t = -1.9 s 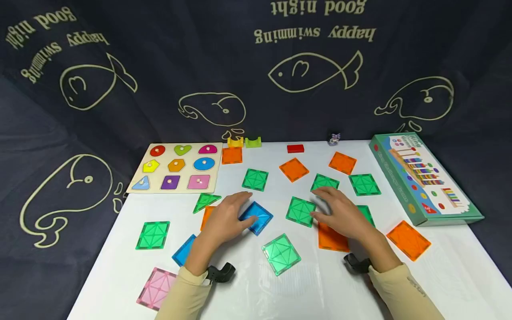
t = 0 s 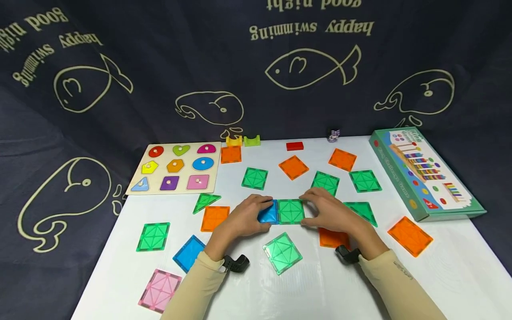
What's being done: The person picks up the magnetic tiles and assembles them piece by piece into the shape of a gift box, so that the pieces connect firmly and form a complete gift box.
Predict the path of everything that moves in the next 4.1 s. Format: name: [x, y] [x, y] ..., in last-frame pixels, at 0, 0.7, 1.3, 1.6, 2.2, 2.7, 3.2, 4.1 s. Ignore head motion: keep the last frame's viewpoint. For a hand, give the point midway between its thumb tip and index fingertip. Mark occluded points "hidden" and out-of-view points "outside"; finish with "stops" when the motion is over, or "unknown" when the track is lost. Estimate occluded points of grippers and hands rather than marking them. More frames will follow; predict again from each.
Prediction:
orange square magnetic tile: [334, 237] [328, 223] [312, 211] stops
orange square magnetic tile: [215, 218] [215, 218] [215, 218] [215, 218] [215, 218] [215, 218] [223, 219] [235, 213]
left hand: [272, 214] [271, 215] [271, 215] [271, 215] [259, 210] [236, 217] [227, 221] [240, 214]
right hand: [302, 213] [323, 226] [309, 214] [302, 214] stops

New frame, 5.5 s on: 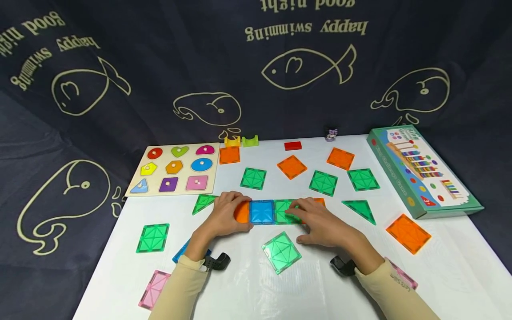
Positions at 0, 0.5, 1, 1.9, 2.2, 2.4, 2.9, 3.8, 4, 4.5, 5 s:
green square magnetic tile: [282, 252] [283, 254] [304, 249] [319, 237] stops
green square magnetic tile: [253, 179] [253, 179] [253, 179] [253, 179] [253, 179] [253, 179] [253, 179] [253, 179] [257, 179] [257, 181] [261, 188]
left hand: [252, 213] [251, 213] [251, 214] [251, 214] [251, 213] [251, 214] [251, 214] [258, 184] [262, 181] [259, 185] [265, 192]
right hand: [291, 229] [284, 257] [306, 250] [322, 240] [320, 242] [319, 241] [307, 228] stops

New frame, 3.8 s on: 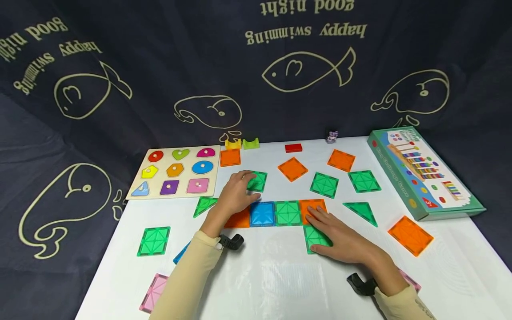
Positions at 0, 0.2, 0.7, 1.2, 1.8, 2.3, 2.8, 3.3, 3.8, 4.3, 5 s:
green square magnetic tile: [256, 181] [257, 182] [258, 184] [262, 190] [285, 231] [293, 242] stops
blue square magnetic tile: [181, 254] [181, 254] [181, 254] [181, 254] [181, 254] [181, 254] [181, 254] [181, 254] [181, 254] [197, 256] [232, 252]
left hand: [259, 186] [263, 183] [260, 187] [266, 195] [286, 233] [294, 246] [296, 244] [294, 245] [238, 240] [201, 253] [236, 252]

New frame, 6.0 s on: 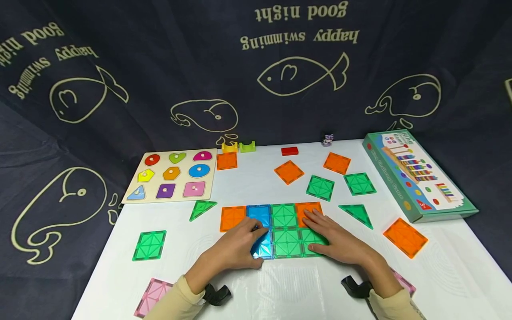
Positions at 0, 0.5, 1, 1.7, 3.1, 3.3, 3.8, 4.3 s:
pink square magnetic tile: [154, 298] [154, 298] [154, 298] [159, 297] [235, 248] [235, 248] [235, 248] [237, 243]
left hand: [266, 246] [261, 248] [191, 255] [161, 295] [240, 251] [240, 251] [244, 248] [250, 231]

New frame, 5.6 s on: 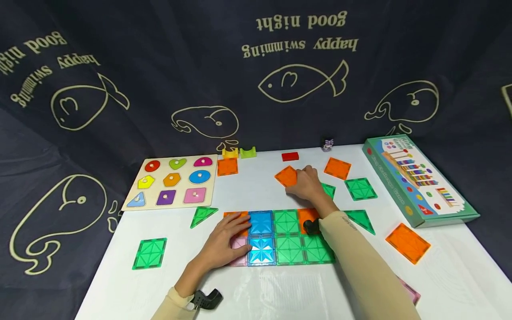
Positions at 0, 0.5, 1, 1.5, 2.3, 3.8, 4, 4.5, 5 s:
orange square magnetic tile: [288, 177] [270, 189] [263, 196] [260, 200] stops
green square magnetic tile: [328, 191] [328, 191] [328, 191] [328, 191] [328, 191] [309, 191] [302, 191] [287, 195] [282, 199]
right hand: [293, 182] [275, 192] [266, 195] [262, 197] [279, 191] [307, 192] [301, 192] [285, 196] [280, 199]

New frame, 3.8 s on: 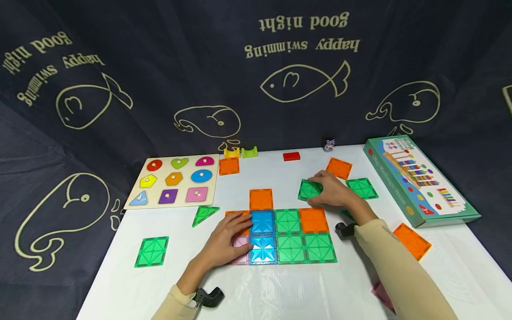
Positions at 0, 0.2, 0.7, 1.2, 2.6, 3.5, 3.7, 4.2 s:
green square magnetic tile: [310, 190] [304, 190] [289, 194] [284, 199] [283, 188] stops
orange square magnetic tile: [338, 168] [338, 168] [338, 168] [338, 168] [338, 168] [332, 171] [323, 175] [300, 208]
right hand: [309, 192] [302, 191] [286, 195] [282, 198] [307, 177] [336, 174] [327, 178] [301, 214]

